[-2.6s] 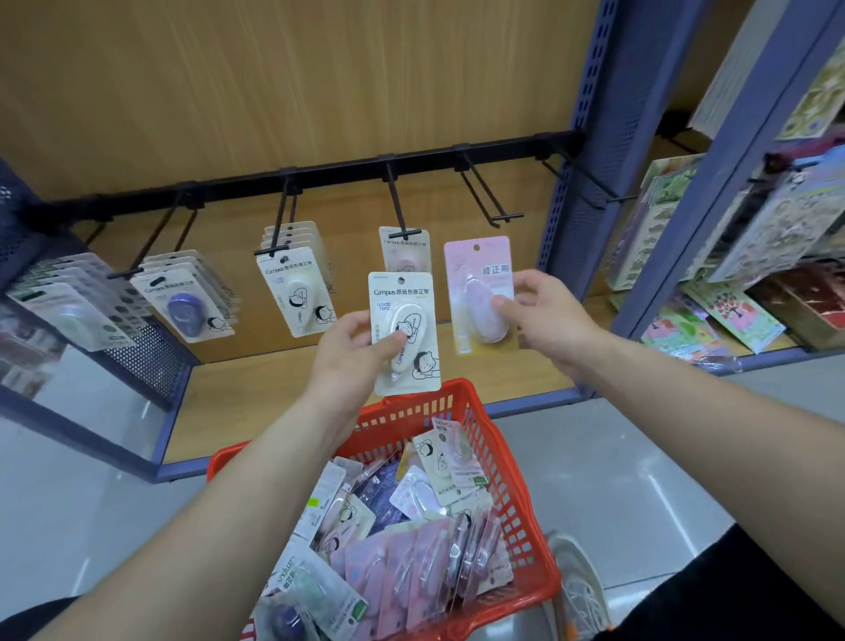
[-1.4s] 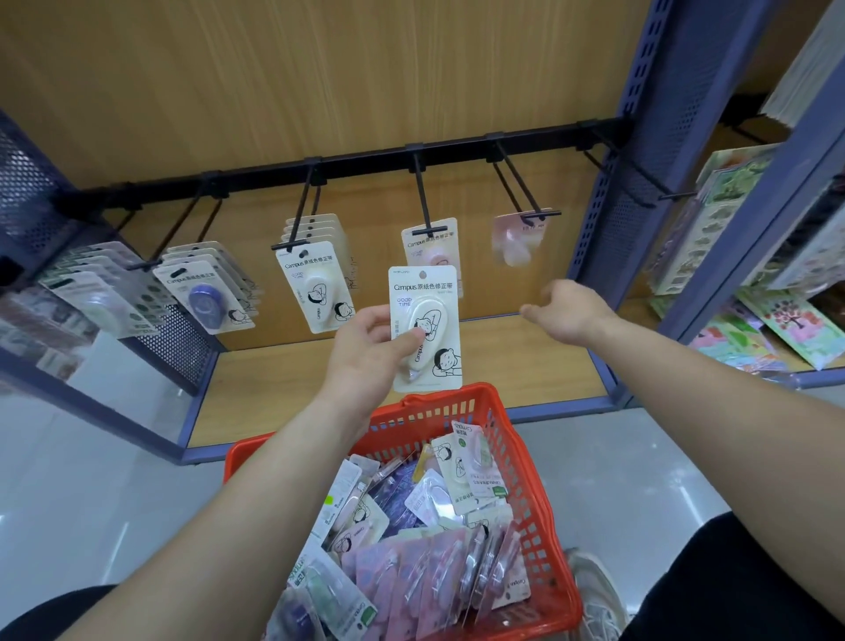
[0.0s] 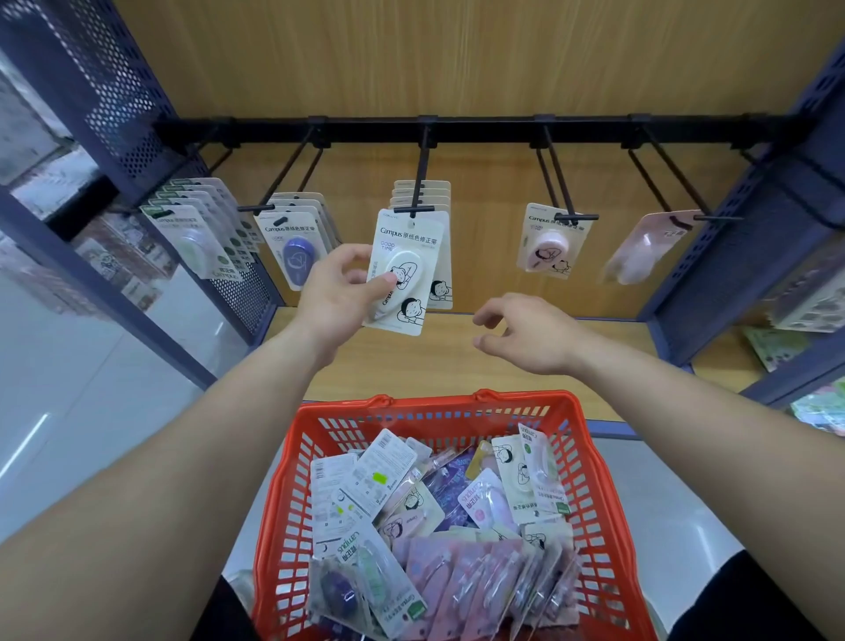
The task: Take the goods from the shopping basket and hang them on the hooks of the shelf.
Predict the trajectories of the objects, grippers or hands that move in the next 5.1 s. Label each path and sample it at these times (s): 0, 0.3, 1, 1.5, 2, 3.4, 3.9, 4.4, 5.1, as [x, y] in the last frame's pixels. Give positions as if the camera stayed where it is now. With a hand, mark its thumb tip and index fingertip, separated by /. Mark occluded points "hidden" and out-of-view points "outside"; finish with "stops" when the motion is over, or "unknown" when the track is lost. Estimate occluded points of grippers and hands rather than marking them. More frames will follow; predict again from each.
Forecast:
white Campus correction tape pack: [403, 271] [410, 267] [419, 257] stops
pink and blue correction tape pack: hidden hidden hidden hidden hidden [430, 485] [428, 504] [414, 499] [411, 474]
left hand: [396, 278]/[388, 257] [403, 270]/[393, 252] [401, 376]/[384, 338] [423, 593]/[409, 534] [463, 581]/[435, 529] [426, 483]/[408, 469] [424, 497]/[405, 456] [404, 509]/[393, 477] [409, 493]/[401, 450]
right hand: [473, 337]/[475, 320] [476, 337]/[478, 319] [475, 391]/[476, 359] [507, 564]/[501, 526] [478, 564]/[483, 536] [430, 501]/[460, 451] [436, 519]/[459, 464] [422, 493]/[448, 439] [428, 458]/[447, 459]

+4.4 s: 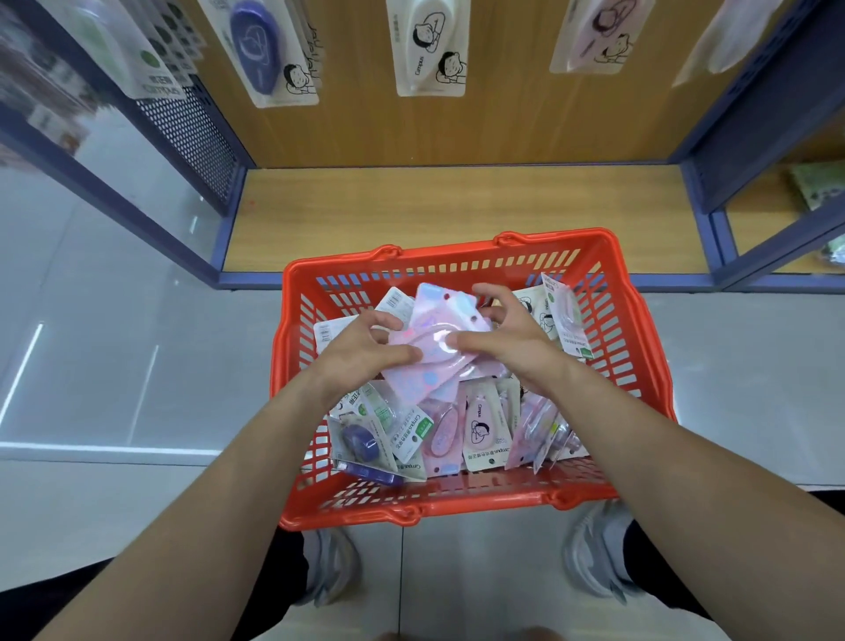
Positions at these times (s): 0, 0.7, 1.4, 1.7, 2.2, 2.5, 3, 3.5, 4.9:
pink and blue correction tape pack: [433, 350] [429, 324] [433, 326] [436, 306] [535, 196] [720, 124] outside outside outside
pink and blue correction tape pack: hidden hidden [404, 286] [398, 266] [422, 189] [539, 118] [691, 89] [748, 107] outside
left hand: [426, 357]/[407, 332] [430, 339]/[415, 299] [410, 300]/[413, 290] [421, 278]/[408, 262] [420, 161]/[430, 139] [535, 85]/[521, 32] [700, 62]/[675, 35] [761, 79]/[735, 53] [752, 52]/[749, 36]
right hand: [442, 342]/[466, 290] [448, 303]/[467, 308] [438, 326]/[436, 305] [443, 305]/[451, 284] [540, 187]/[561, 153] [729, 108]/[730, 100] outside outside outside

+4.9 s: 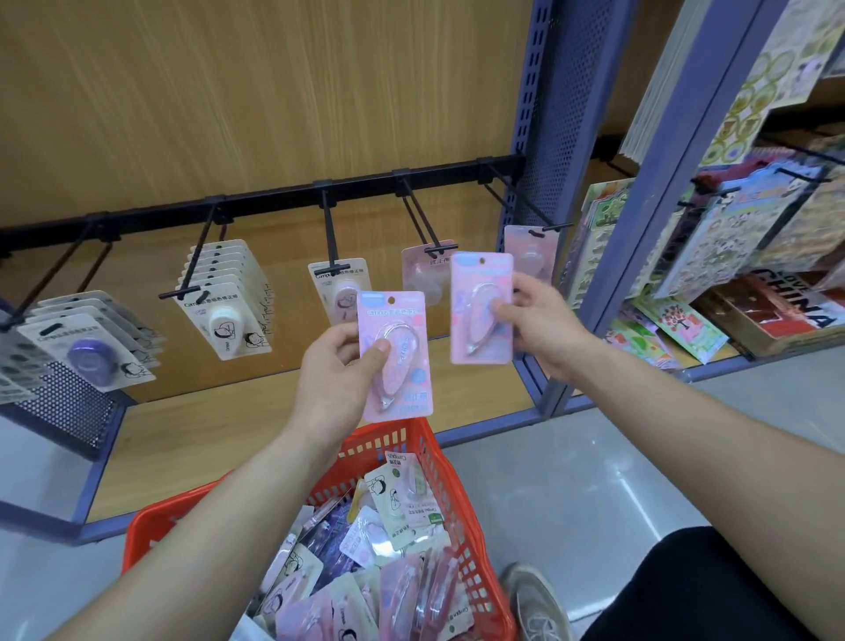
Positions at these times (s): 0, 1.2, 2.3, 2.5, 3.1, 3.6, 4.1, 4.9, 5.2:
pink and blue correction tape pack: [481, 308] [533, 277] hidden hidden hidden hidden hidden hidden hidden
pink and blue correction tape pack: [393, 355] [438, 339] [522, 276] [523, 277] [524, 261] stops
pink and blue correction tape pack: hidden hidden hidden hidden hidden hidden hidden [429, 592] [399, 569]
left hand: [383, 343]/[383, 333] [440, 327]/[428, 307] [531, 270]/[518, 254] [532, 268]/[519, 253] [522, 288]/[492, 274] [351, 514]/[342, 493] [339, 601]/[334, 568] [419, 603]/[401, 553] [391, 575]/[374, 533]
right hand: [494, 307]/[483, 288] [547, 285]/[543, 254] [568, 328]/[576, 299] [558, 329]/[567, 296] [534, 346]/[540, 310] [442, 441]/[444, 406] [403, 557]/[407, 526] [432, 517]/[427, 504] [422, 530]/[421, 507]

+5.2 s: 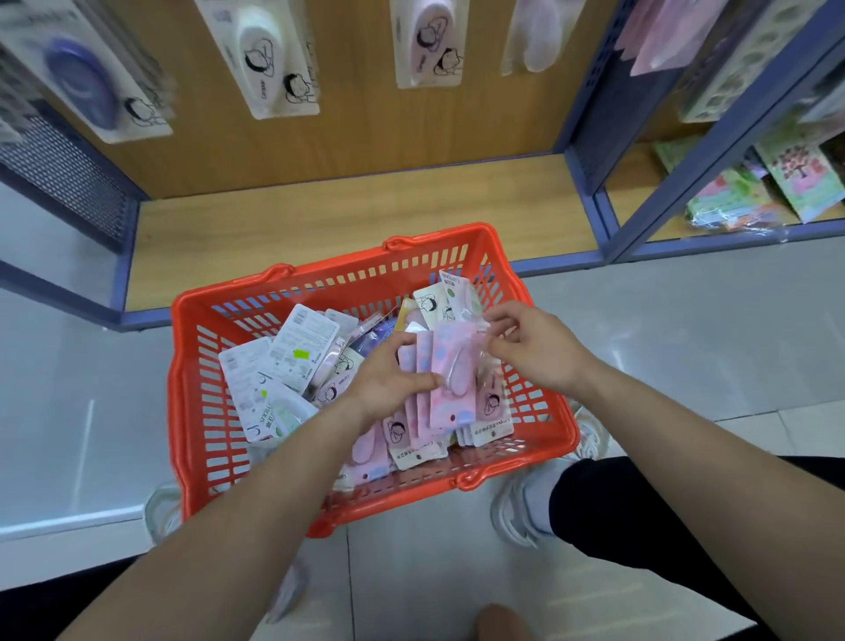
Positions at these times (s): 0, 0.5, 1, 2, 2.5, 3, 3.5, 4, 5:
pink and blue correction tape pack: [456, 373] [338, 262] [283, 278] [294, 202] [283, 113] [543, 57] outside outside outside
pink and blue correction tape pack: hidden hidden hidden hidden hidden hidden [641, 70] [624, 65] [687, 38]
left hand: [448, 376]/[426, 340] [329, 301]/[326, 258] [303, 233]/[300, 247] [286, 225]/[307, 181] [317, 133]/[303, 123] [548, 36]/[468, 73] [682, 53]/[618, 43] [630, 64]/[597, 37] [689, 51]/[639, 7]
right hand: [486, 338]/[484, 318] [364, 270]/[340, 257] [308, 297]/[335, 225] [351, 151]/[390, 120] [314, 185]/[332, 124] [563, 136]/[550, 131] [768, 13]/[744, 56] [759, 18]/[734, 47] [697, 40]/[689, 53]

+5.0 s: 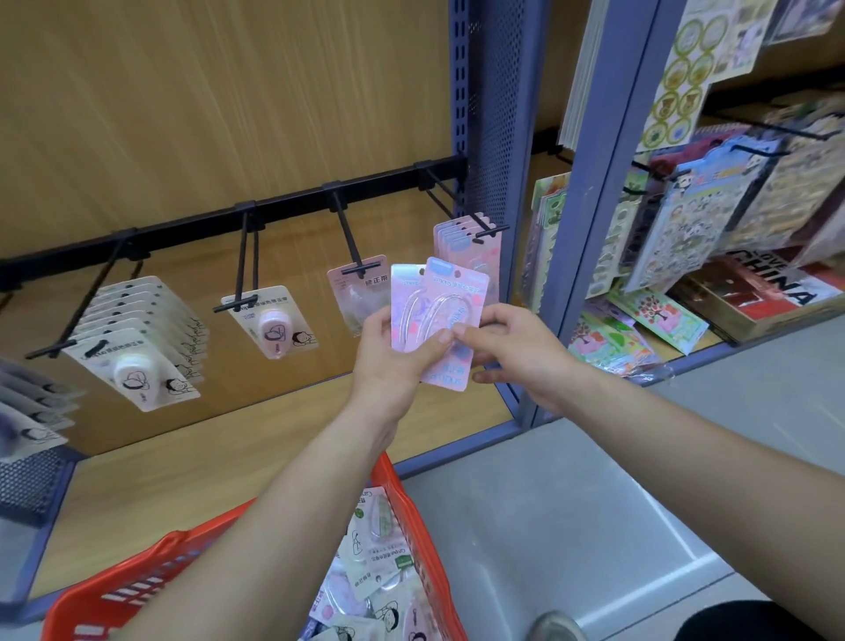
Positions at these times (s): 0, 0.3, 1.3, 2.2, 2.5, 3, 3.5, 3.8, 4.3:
pink and blue correction tape pack: [449, 324] [484, 294] [491, 273] [491, 273] hidden hidden hidden hidden hidden
pink and blue correction tape pack: [408, 312] [414, 314] [456, 298] [460, 285] [450, 268] [484, 262] stops
left hand: [449, 334]/[414, 307] [415, 324]/[404, 302] [451, 313]/[445, 282] [456, 293]/[446, 267] [452, 275]/[441, 253] [390, 418]/[377, 386] outside outside outside
right hand: [452, 328]/[457, 330] [495, 294]/[490, 277] [506, 297]/[523, 284] [508, 319]/[518, 308] [500, 329]/[509, 318] [442, 409]/[453, 386] [317, 594]/[337, 557] outside/[298, 623] outside/[309, 640]

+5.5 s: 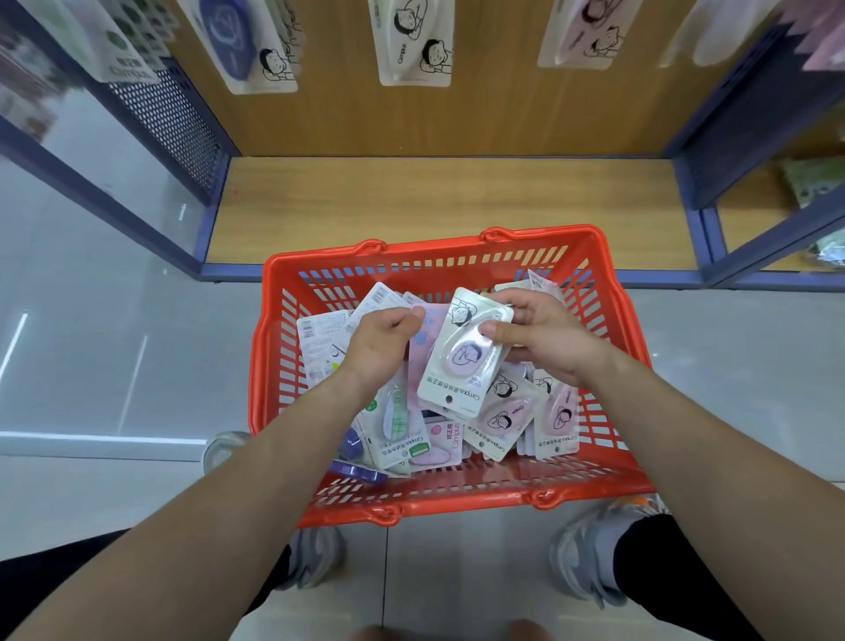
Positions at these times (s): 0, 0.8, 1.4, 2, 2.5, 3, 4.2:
pink and blue correction tape pack: [425, 354] [405, 359] [420, 388] [423, 371] hidden hidden hidden
Campus pack with purple correction tape: [465, 353] [436, 328] [429, 351] [432, 360] [435, 367] [437, 362] hidden
Campus pack with purple correction tape: hidden [460, 394] [476, 355] [444, 332] [451, 347] [452, 341] [451, 325]
left hand: [426, 303]/[403, 346] [445, 320]/[407, 302] [447, 338]/[433, 313] [459, 323]/[428, 301] [451, 321]/[431, 311] [445, 322]/[433, 314] [457, 339]/[428, 301]
right hand: [482, 331]/[477, 310] [466, 348]/[473, 329] [492, 310]/[498, 298] [461, 321]/[454, 331] [453, 330]/[458, 320] [459, 347]/[471, 318] [529, 328]/[524, 327]

